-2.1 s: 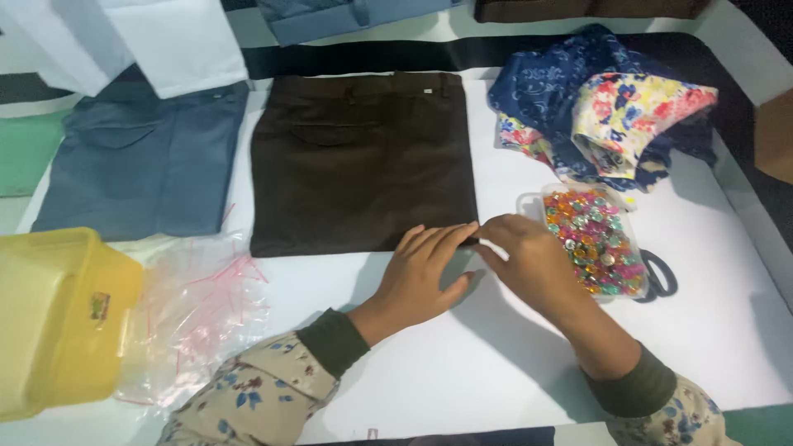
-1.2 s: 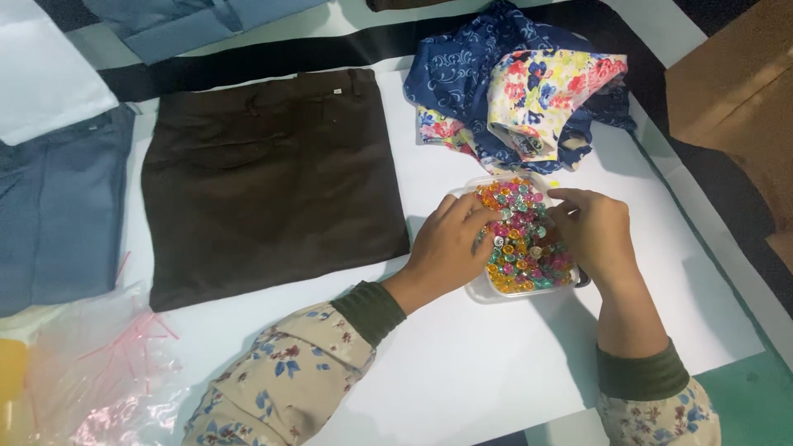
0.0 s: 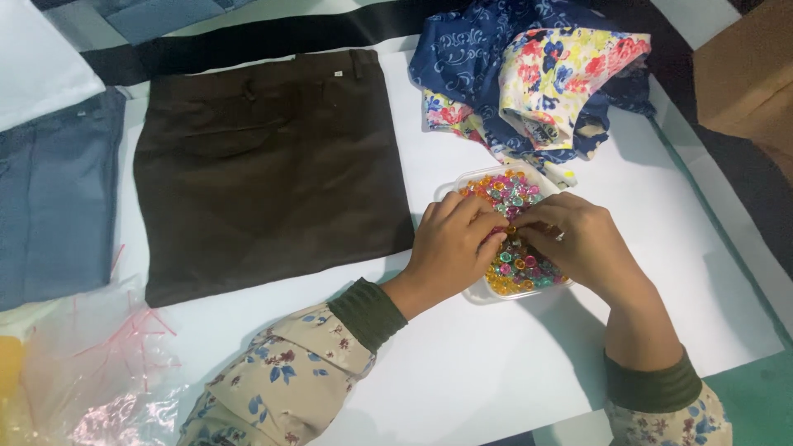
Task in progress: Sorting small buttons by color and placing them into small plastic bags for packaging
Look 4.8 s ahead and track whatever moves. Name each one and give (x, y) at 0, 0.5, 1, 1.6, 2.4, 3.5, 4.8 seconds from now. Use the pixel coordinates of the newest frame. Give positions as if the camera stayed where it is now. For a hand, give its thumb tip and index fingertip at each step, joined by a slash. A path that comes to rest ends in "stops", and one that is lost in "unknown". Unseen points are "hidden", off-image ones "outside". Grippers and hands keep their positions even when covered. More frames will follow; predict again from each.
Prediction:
pink button: hidden (406, 284) (324, 297) stops
left hand: (500, 235)/(503, 224) (403, 295)/(405, 283) (317, 307)/(316, 297) (319, 306)/(319, 288) (456, 279)/(455, 265) (492, 230)/(498, 222) (316, 324)/(301, 295)
right hand: (525, 235)/(517, 222) (410, 311)/(405, 311) (328, 298)/(322, 300) (335, 300)/(326, 302) (471, 236)/(462, 225) (524, 224)/(513, 215) (334, 309)/(331, 307)

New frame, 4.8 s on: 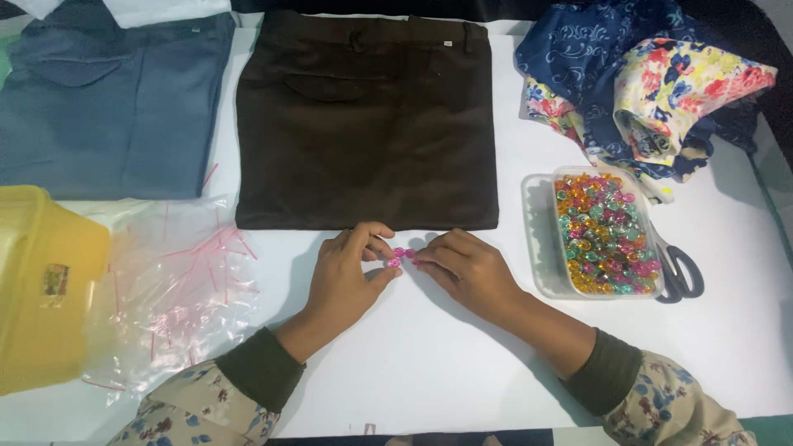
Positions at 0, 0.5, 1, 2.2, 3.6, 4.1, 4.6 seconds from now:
left hand: (396, 273)/(390, 242) (397, 273)/(390, 240) (405, 273)/(398, 244) (577, 217)/(586, 205) (586, 213)/(589, 207) (597, 213)/(616, 192) (611, 219)/(630, 198)
right hand: (420, 262)/(418, 259) (412, 263)/(411, 263) (422, 263)/(419, 262) (619, 223)/(613, 206) (619, 220)/(613, 203) (627, 209)/(627, 191) (631, 192)/(640, 181)

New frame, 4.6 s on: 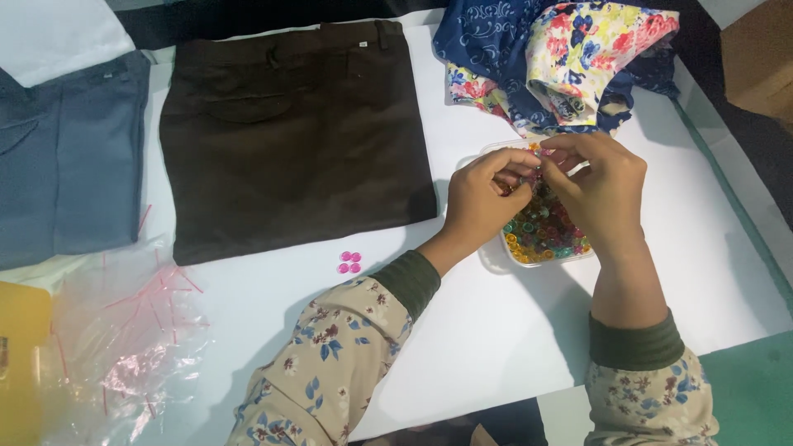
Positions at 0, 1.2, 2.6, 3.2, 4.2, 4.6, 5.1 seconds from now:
pink button: hidden hidden hidden hidden (366, 297) (337, 291) (340, 288)
left hand: (529, 187)/(539, 164) (338, 292)/(333, 281) (526, 246)/(520, 234) (525, 237)/(521, 228) (363, 308)/(364, 297) (326, 302)/(329, 292) (321, 324)/(321, 302)
right hand: (542, 157)/(547, 145) (355, 279)/(351, 277) (544, 233)/(541, 215) (542, 235)/(538, 218) (404, 300)/(399, 298) (347, 297)/(344, 299) (328, 307)/(329, 307)

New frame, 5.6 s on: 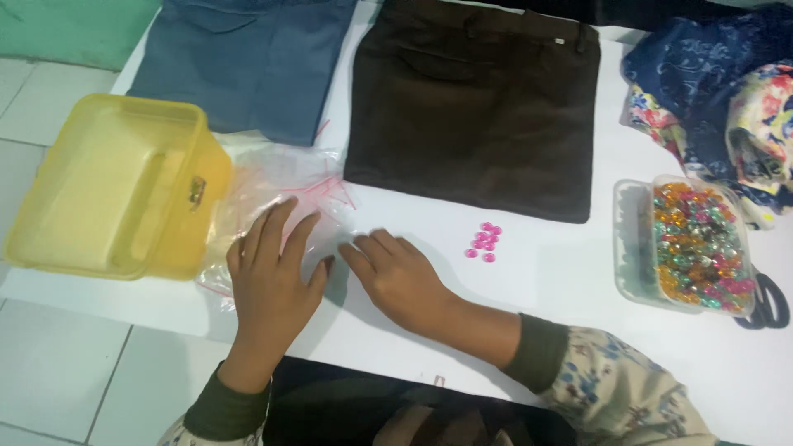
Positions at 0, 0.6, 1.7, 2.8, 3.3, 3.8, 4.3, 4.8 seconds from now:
small clear zip bag: hidden (307, 232) (450, 227) (474, 213) (467, 231) (471, 220) (464, 216) (448, 199)
left hand: (320, 261)/(315, 218) (308, 240)/(306, 215) (461, 220)/(457, 206) (488, 209)/(463, 205) (491, 239)/(480, 200) (498, 256)/(504, 201) (487, 249)/(497, 191) (469, 221)/(471, 176)
right hand: (359, 263)/(345, 249) (326, 236)/(318, 223) (469, 214)/(465, 207) (492, 203)/(492, 200) (494, 225)/(499, 225) (486, 228)/(486, 229) (485, 229)/(485, 224) (485, 237)/(485, 238)

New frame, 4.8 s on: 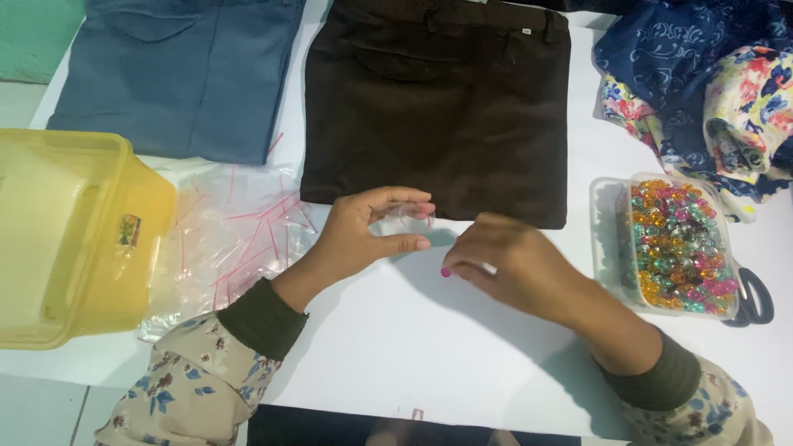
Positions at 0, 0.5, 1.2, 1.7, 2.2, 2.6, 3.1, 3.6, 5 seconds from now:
small clear zip bag: (404, 225) (407, 230) (418, 246) (412, 240) (414, 240) (422, 252) (418, 243) stops
pink button: (464, 275) (464, 275) (464, 275) (462, 269) (460, 261) (458, 253) hidden hidden hidden
left hand: (429, 249)/(429, 198) (436, 257)/(433, 207) (449, 270)/(448, 218) (445, 267)/(442, 217) (445, 266)/(443, 219) (454, 278)/(453, 227) (445, 264)/(443, 219) (445, 263)/(441, 216) (446, 262)/(443, 208)
right hand: (447, 266)/(447, 268) (442, 282)/(442, 280) (450, 248)/(444, 246) (472, 287)/(473, 280) (475, 276)/(475, 277) (459, 261)/(459, 262) (467, 257)/(459, 249) (458, 267)/(456, 270) (471, 273)/(466, 265)

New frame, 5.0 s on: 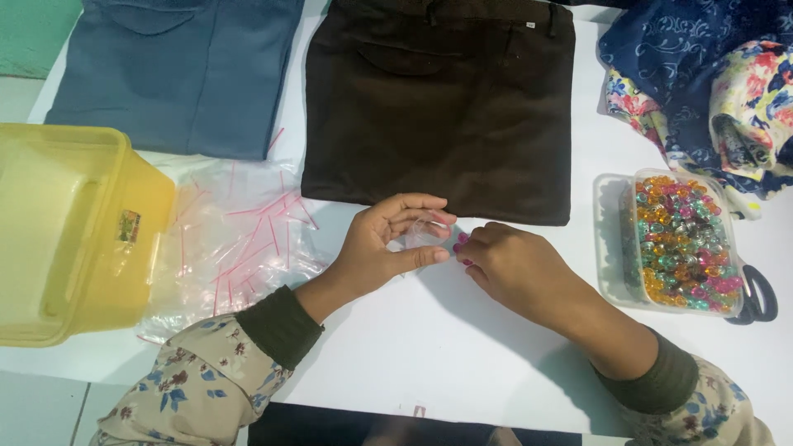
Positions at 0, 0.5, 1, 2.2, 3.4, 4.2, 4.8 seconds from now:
small clear zip bag: (420, 238) (424, 240) (433, 249) (432, 242) (425, 237) stops
pink button: (471, 239) (471, 239) (471, 239) (471, 239) (471, 239) (471, 239) (479, 223)
left hand: (449, 259)/(445, 204) (451, 262)/(444, 196) (456, 276)/(454, 205) (452, 262)/(444, 196) (449, 254)/(438, 194) stops
right hand: (473, 270)/(468, 262) (475, 271)/(459, 263) (464, 244)/(458, 236) (468, 232)/(460, 229) (477, 244)/(468, 235) (477, 242)/(470, 219) (477, 229)/(471, 212)

